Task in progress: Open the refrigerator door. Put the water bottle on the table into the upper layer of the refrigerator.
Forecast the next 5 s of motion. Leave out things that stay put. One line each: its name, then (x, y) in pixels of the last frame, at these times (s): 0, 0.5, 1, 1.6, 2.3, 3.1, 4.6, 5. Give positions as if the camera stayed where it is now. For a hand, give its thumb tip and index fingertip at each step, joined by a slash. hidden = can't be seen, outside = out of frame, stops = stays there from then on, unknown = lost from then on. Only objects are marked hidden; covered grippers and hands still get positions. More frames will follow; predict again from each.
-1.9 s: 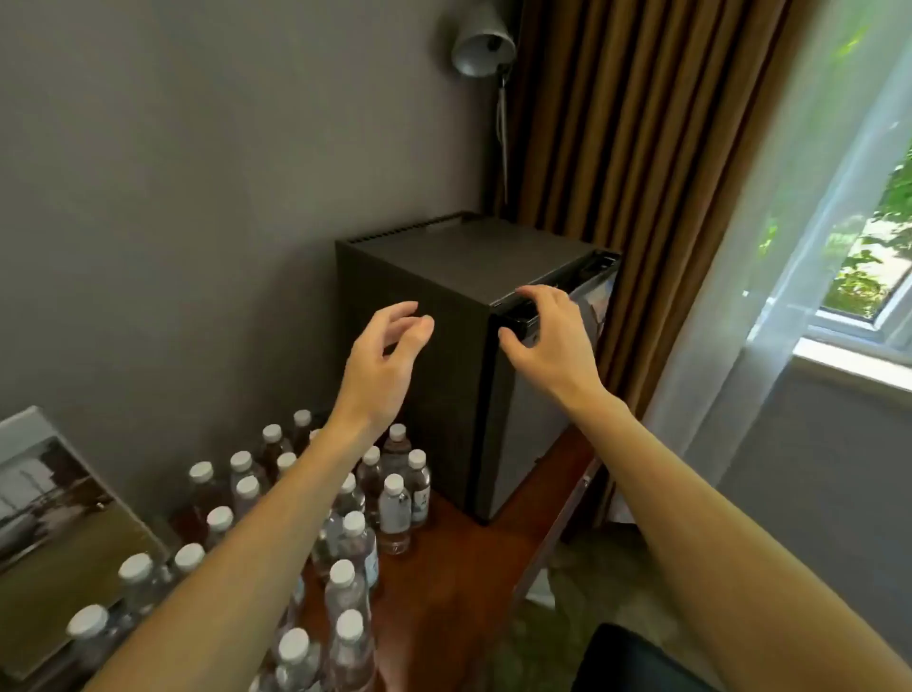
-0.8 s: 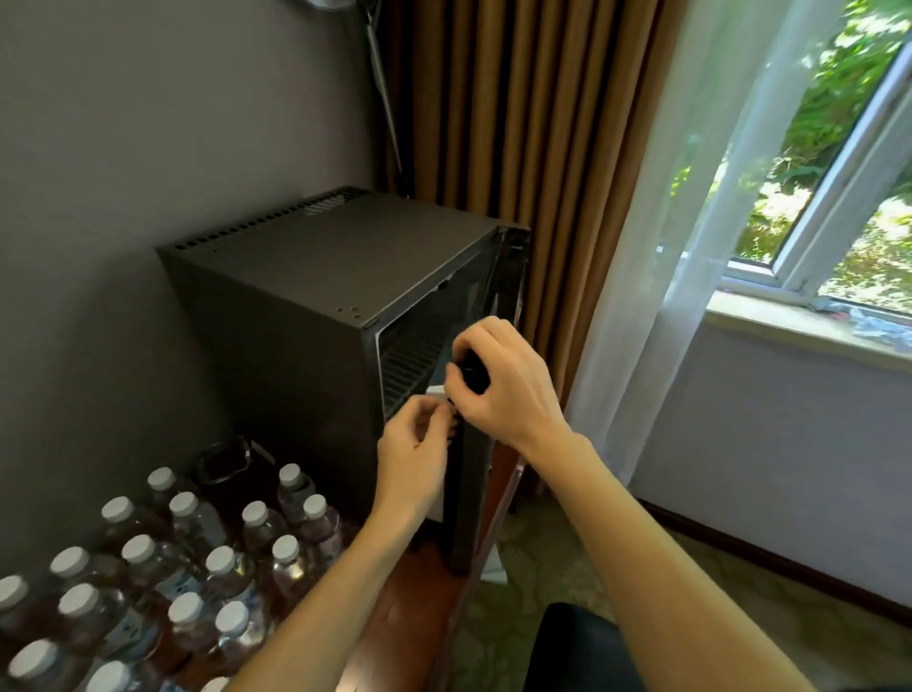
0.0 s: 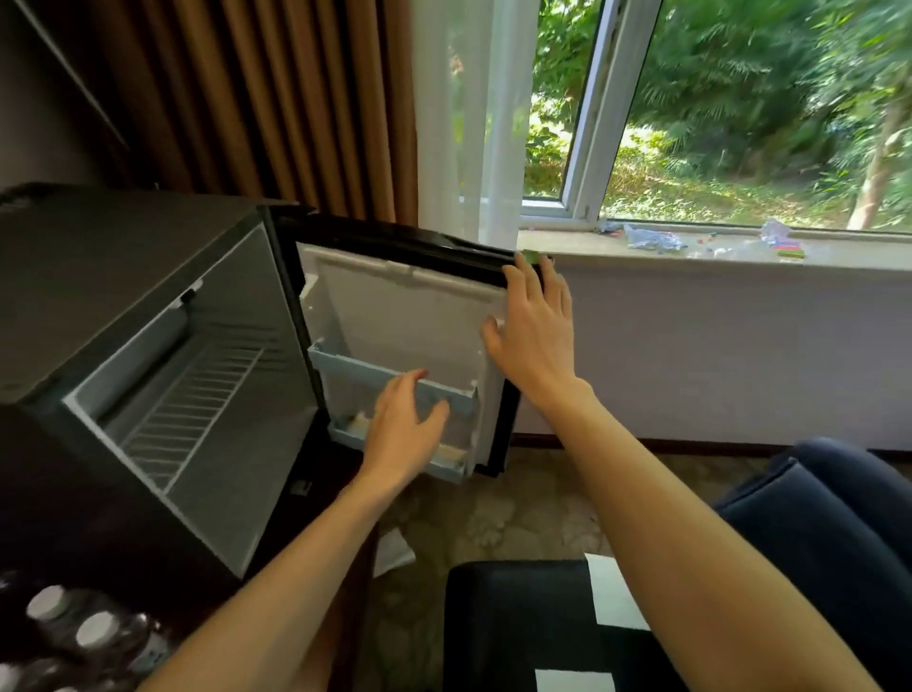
mini refrigerator door: (406, 350) (424, 335) (316, 308) stops
water bottle with white cap: outside outside outside outside outside outside (212, 420) (158, 404)
left hand: (444, 394)/(424, 364) (439, 399)/(429, 366) (285, 393)/(275, 376) outside outside outside (221, 405)/(170, 410) (163, 381)/(128, 378)
right hand: (493, 318)/(510, 271) (503, 288)/(522, 232) (316, 355)/(315, 311) outside outside outside (240, 432)/(213, 415) (169, 423)/(154, 389)

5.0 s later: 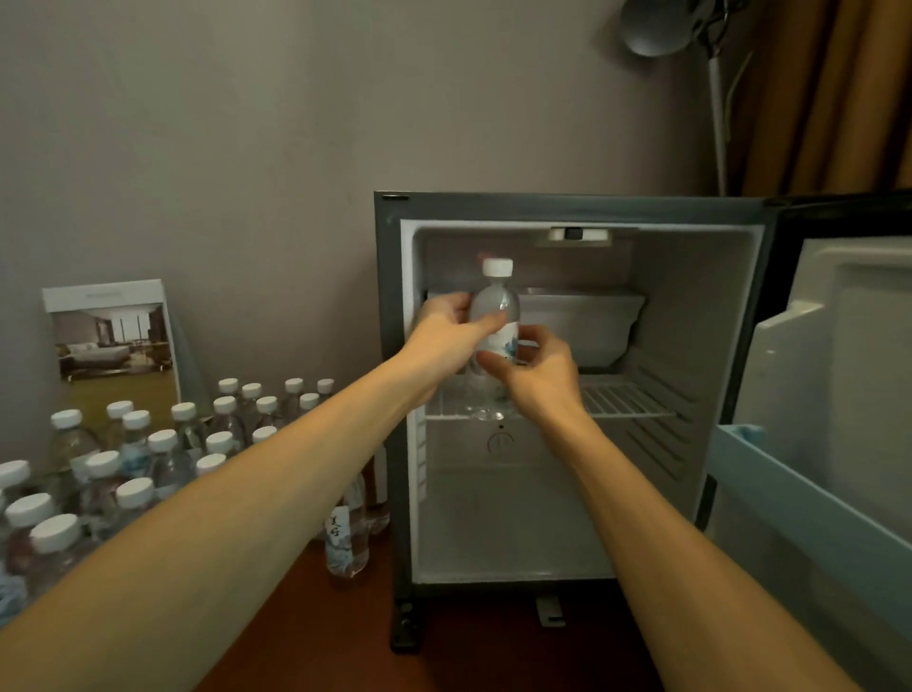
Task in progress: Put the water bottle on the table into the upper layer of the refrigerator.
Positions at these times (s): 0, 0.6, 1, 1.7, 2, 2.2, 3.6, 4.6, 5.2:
water bottle with white cap: (493, 340) (462, 325) (452, 316) stops
water bottle with white cap: (345, 528) (345, 528) (345, 528) (345, 528) (345, 528) (342, 511) (489, 401) (504, 330) (501, 323)
left hand: (503, 312)/(494, 302) (479, 324)/(450, 288) (487, 304)/(451, 318) (335, 431)/(346, 435) (300, 488)/(301, 477) (313, 534)/(304, 514) (492, 435)/(474, 418) (505, 355)/(479, 321) (495, 373)/(485, 349)
right hand: (480, 355)/(506, 332) (464, 362)/(470, 337) (458, 366)/(464, 357) (355, 457)/(354, 443) (310, 509)/(336, 453) (311, 518)/(356, 457) (469, 390)/(485, 376) (491, 334)/(507, 297) (492, 359)/(514, 332)

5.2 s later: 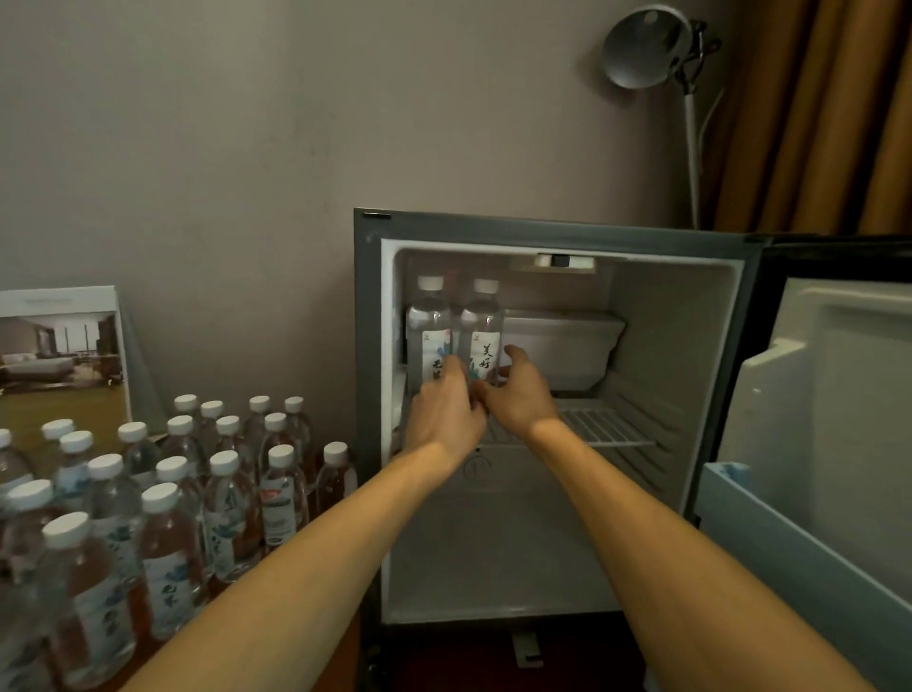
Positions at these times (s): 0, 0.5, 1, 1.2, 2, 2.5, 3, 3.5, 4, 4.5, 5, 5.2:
water bottle with white cap: (84, 602) (84, 602) (84, 602) (84, 602) (26, 645) (86, 591) (374, 435) (529, 367) (533, 348) (521, 340) stops
left hand: (474, 398)/(465, 372) (427, 446)/(422, 430) (167, 532)/(159, 509) (57, 586)/(48, 553) outside (72, 646)/(12, 599) (391, 470)/(358, 451) (551, 383)/(521, 374) (553, 372)/(531, 364) (518, 368)/(508, 371) (477, 374)/(472, 379) (405, 382)/(399, 383)
right hand: (472, 382)/(494, 354) (439, 397)/(444, 374) (173, 529)/(190, 493) (67, 595)/(95, 546) outside outside/(54, 547) (388, 404)/(397, 404) (553, 406)/(550, 368) (522, 388)/(547, 360) (508, 380)/(534, 361) (485, 400)/(490, 384) (408, 410)/(412, 402)

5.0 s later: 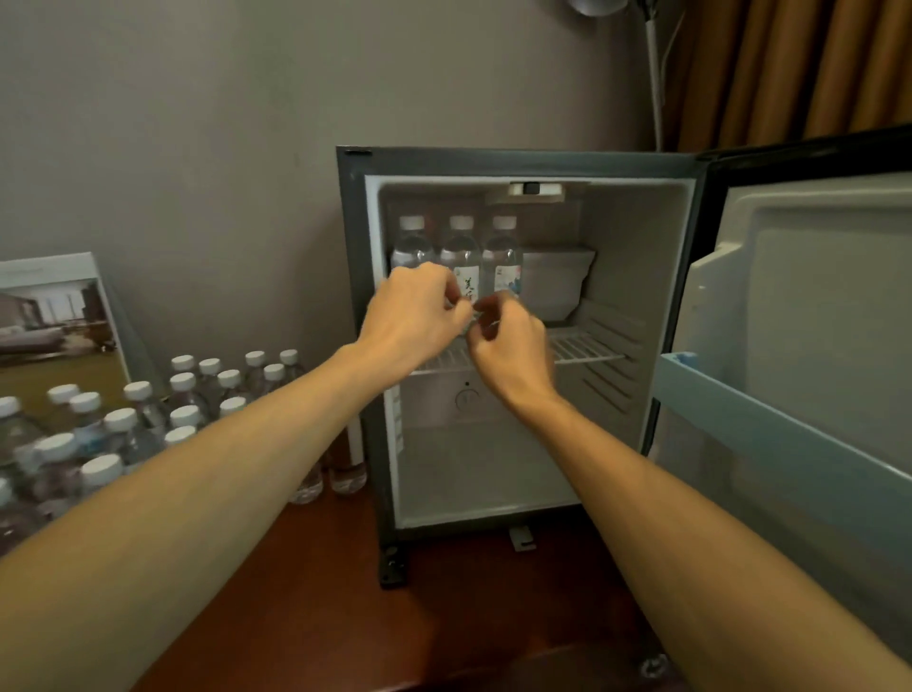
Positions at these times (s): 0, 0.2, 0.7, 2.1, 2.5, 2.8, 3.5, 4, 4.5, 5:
water bottle with white cap: (165, 505) (165, 505) (165, 505) (260, 403) (455, 343) (536, 294) (556, 277) (551, 274) (542, 268) (542, 268)
left hand: (464, 298)/(460, 304) (402, 306)/(396, 309) (157, 438)/(148, 415) (293, 424)/(254, 380) (480, 357)/(441, 324) (556, 307)/(524, 287) (568, 303)/(538, 301) (533, 308)/(528, 310) (520, 304)/(523, 309) (393, 307)/(397, 311)
right hand: (473, 323)/(476, 310) (405, 333)/(408, 326) (197, 460)/(220, 425) (224, 387)/(283, 355) (431, 312)/(473, 309) (558, 296)/(553, 283) (539, 323)/(561, 305) (537, 321)/(551, 306) (543, 332)/(555, 318) (409, 342)/(412, 338)

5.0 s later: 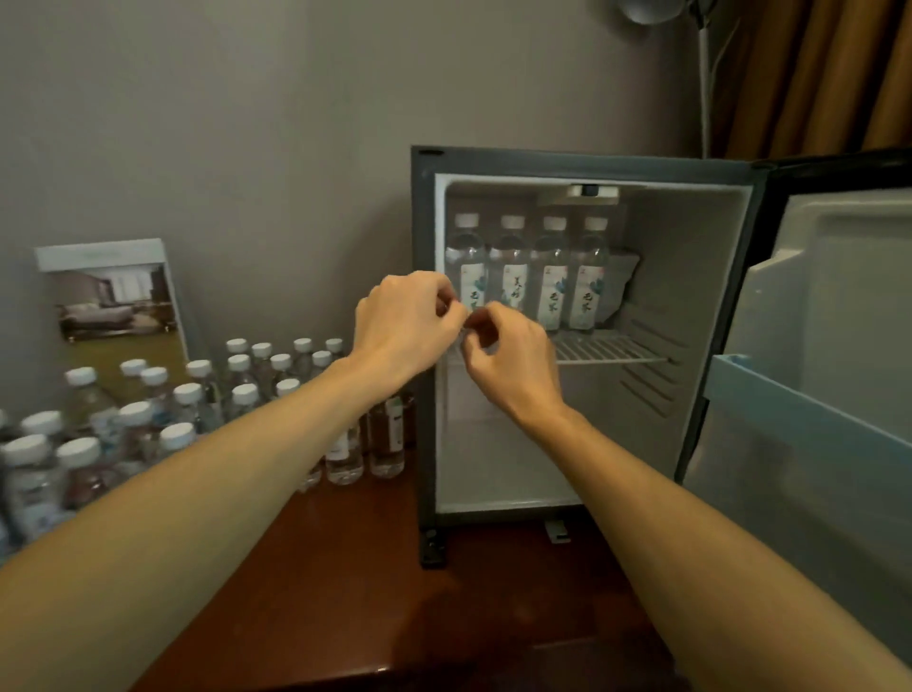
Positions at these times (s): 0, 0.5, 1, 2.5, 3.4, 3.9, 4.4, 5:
water bottle with white cap: (180, 442) (180, 442) (179, 493) (539, 324) (632, 273) stops
left hand: (456, 298)/(457, 302) (225, 418)/(223, 401) (176, 519)/(158, 495) (551, 359)/(522, 320) (600, 303)/(607, 297) (603, 327)/(613, 312) (561, 324)/(569, 310) (330, 376)/(326, 357)
right hand: (466, 333)/(468, 329) (258, 450)/(277, 424) (172, 517)/(206, 474) (532, 344)/(531, 313) (612, 286)/(647, 268) (625, 328)/(621, 324) (597, 324)/(607, 305) (351, 360)/(347, 349)

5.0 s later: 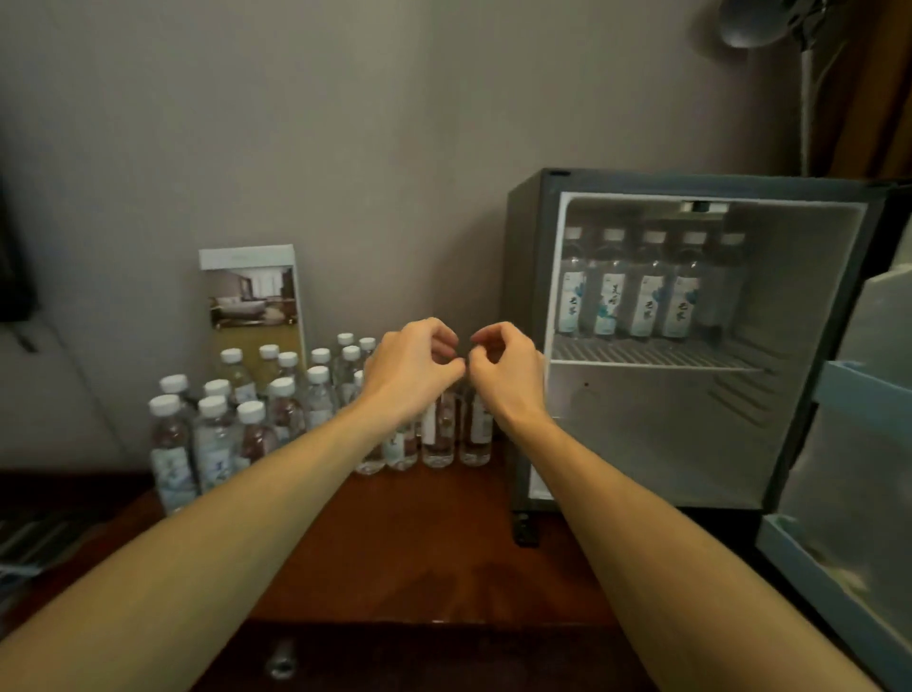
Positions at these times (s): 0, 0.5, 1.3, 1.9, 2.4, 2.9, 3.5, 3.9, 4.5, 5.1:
water bottle with white cap: (255, 435) (255, 435) (298, 447) (550, 354) (614, 304) (597, 286) (593, 288) (593, 288) hidden hidden
left hand: (465, 360)/(461, 343) (267, 442)/(247, 422) (299, 464)/(273, 446) (577, 365)/(543, 362) (637, 322)/(603, 296) (607, 311)/(578, 283) (616, 367)/(600, 341) (463, 416)/(457, 413) (234, 480)/(203, 460) (228, 491)/(209, 465)
right hand: (478, 348)/(474, 339) (264, 439)/(284, 417) (265, 447)/(311, 410) (542, 339)/(571, 313) (610, 289)/(634, 263) (594, 280)/(622, 255) (597, 305)/(610, 285) (472, 353)/(470, 348) (233, 459)/(253, 429) (207, 466)/(241, 431)

